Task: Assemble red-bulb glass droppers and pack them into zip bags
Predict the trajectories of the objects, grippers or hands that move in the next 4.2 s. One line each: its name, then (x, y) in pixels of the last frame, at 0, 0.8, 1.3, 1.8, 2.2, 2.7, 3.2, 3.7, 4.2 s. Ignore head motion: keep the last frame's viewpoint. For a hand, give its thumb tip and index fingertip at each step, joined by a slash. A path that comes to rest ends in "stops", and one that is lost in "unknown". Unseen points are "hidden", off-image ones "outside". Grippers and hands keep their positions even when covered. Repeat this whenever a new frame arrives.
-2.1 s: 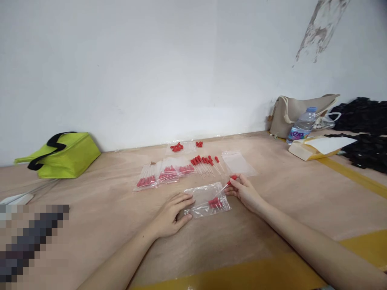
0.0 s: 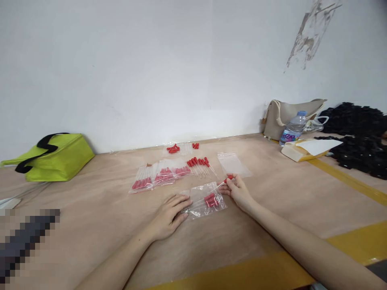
clear zip bag: (203, 201) (201, 201) (203, 200) (203, 200) (203, 201) (204, 199) (202, 199) (202, 199) (203, 185)
red-bulb glass dropper: (223, 183) (204, 198) hidden hidden hidden hidden hidden hidden hidden
red-bulb glass dropper: hidden (210, 166) (210, 166) (219, 171) (228, 176) (213, 187) (204, 193) hidden hidden
left hand: (186, 214)/(194, 203) (187, 214)/(194, 201) (187, 214)/(195, 202) (187, 215)/(194, 202) (187, 214)/(195, 202) (187, 214)/(193, 199) (187, 214)/(192, 198) (187, 214)/(193, 199) (179, 194)/(176, 184)
right hand: (226, 177)/(229, 175) (213, 192)/(211, 195) (214, 168)/(214, 165) unknown

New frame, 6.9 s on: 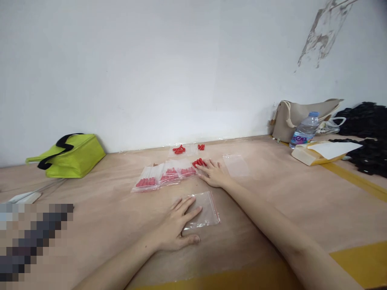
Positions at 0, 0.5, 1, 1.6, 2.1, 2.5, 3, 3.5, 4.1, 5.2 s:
clear zip bag: (199, 210) hidden hidden (200, 208) (201, 208) (201, 207) (201, 206) (200, 206) (198, 205) (203, 202)
red-bulb glass dropper: hidden (214, 167) (216, 167) (235, 170) (228, 183) (232, 182) (226, 186) (219, 192) (212, 202) (212, 204)
right hand: (201, 175)/(197, 165) (210, 172)/(206, 166) (212, 167)/(212, 167) (228, 178)/(229, 183) (227, 182)/(226, 182) (228, 182)/(234, 174) (227, 182)/(230, 183) (223, 192)/(226, 187) (219, 205)/(221, 201) (222, 203)/(222, 200)

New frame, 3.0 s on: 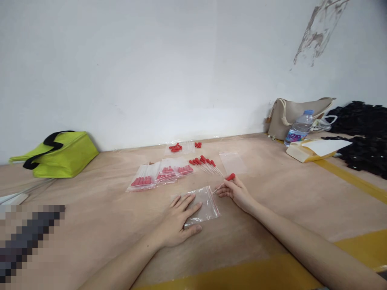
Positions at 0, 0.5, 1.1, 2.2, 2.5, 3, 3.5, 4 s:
clear zip bag: (198, 204) (197, 204) (195, 203) (200, 200) (202, 196) stops
red-bulb glass dropper: (223, 184) (216, 190) (209, 200) (209, 202) (207, 202) (207, 203) (204, 205) (204, 205)
right hand: (224, 179)/(227, 180) (219, 190)/(222, 185) (216, 203)/(218, 198) (219, 200)/(219, 198) (217, 195)/(219, 196) (218, 193)/(222, 194) (221, 182)/(223, 183) (215, 169)/(216, 164)

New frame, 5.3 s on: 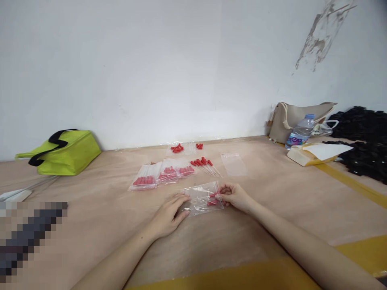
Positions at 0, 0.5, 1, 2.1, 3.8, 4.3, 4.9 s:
red-bulb glass dropper: (213, 168) (213, 168) (215, 166) (208, 194) hidden hidden hidden
red-bulb glass dropper: hidden hidden hidden hidden (220, 168) (223, 170) (231, 179)
right hand: (216, 196)/(219, 195) (220, 186)/(221, 186) (216, 167)/(214, 159) (215, 194)/(217, 192) (218, 173)/(219, 173) (219, 170)/(222, 162) (231, 175)/(237, 167)

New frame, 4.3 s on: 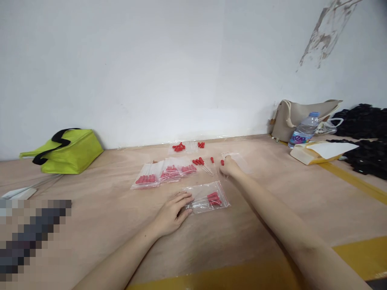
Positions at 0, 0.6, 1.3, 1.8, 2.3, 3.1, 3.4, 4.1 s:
red-bulb glass dropper: (224, 168) (233, 177) (233, 178) (214, 189) hidden hidden hidden hidden
red-bulb glass dropper: (222, 168) (222, 168) (222, 168) (222, 168) (222, 168) (235, 175) (222, 182) (210, 187)
right hand: (221, 169)/(224, 161) (233, 174)/(239, 165) (239, 172)/(242, 169) (220, 187)/(221, 186) (226, 175)/(226, 175) (236, 171)/(240, 166) (226, 178)/(228, 176) (214, 185)/(213, 185)

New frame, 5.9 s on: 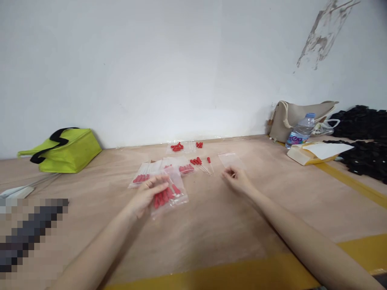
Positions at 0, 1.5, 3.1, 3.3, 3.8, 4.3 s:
clear zip bag: (168, 192) (147, 174) stops
clear zip bag: (232, 162) (202, 204) (199, 199) (198, 197) (201, 198) (202, 197)
red-bulb glass dropper: (211, 165) (211, 165) (230, 165) (232, 174) (226, 177) (212, 191)
left hand: (169, 185)/(169, 179) (200, 213)/(202, 198) (190, 209)/(197, 201) (189, 204)/(194, 199) (190, 210)/(197, 200) (190, 211)/(196, 194)
right hand: (223, 173)/(224, 176) (204, 205)/(203, 203) (228, 161)/(226, 165) (230, 171)/(233, 167) (225, 174)/(232, 164) (220, 185)/(217, 181)

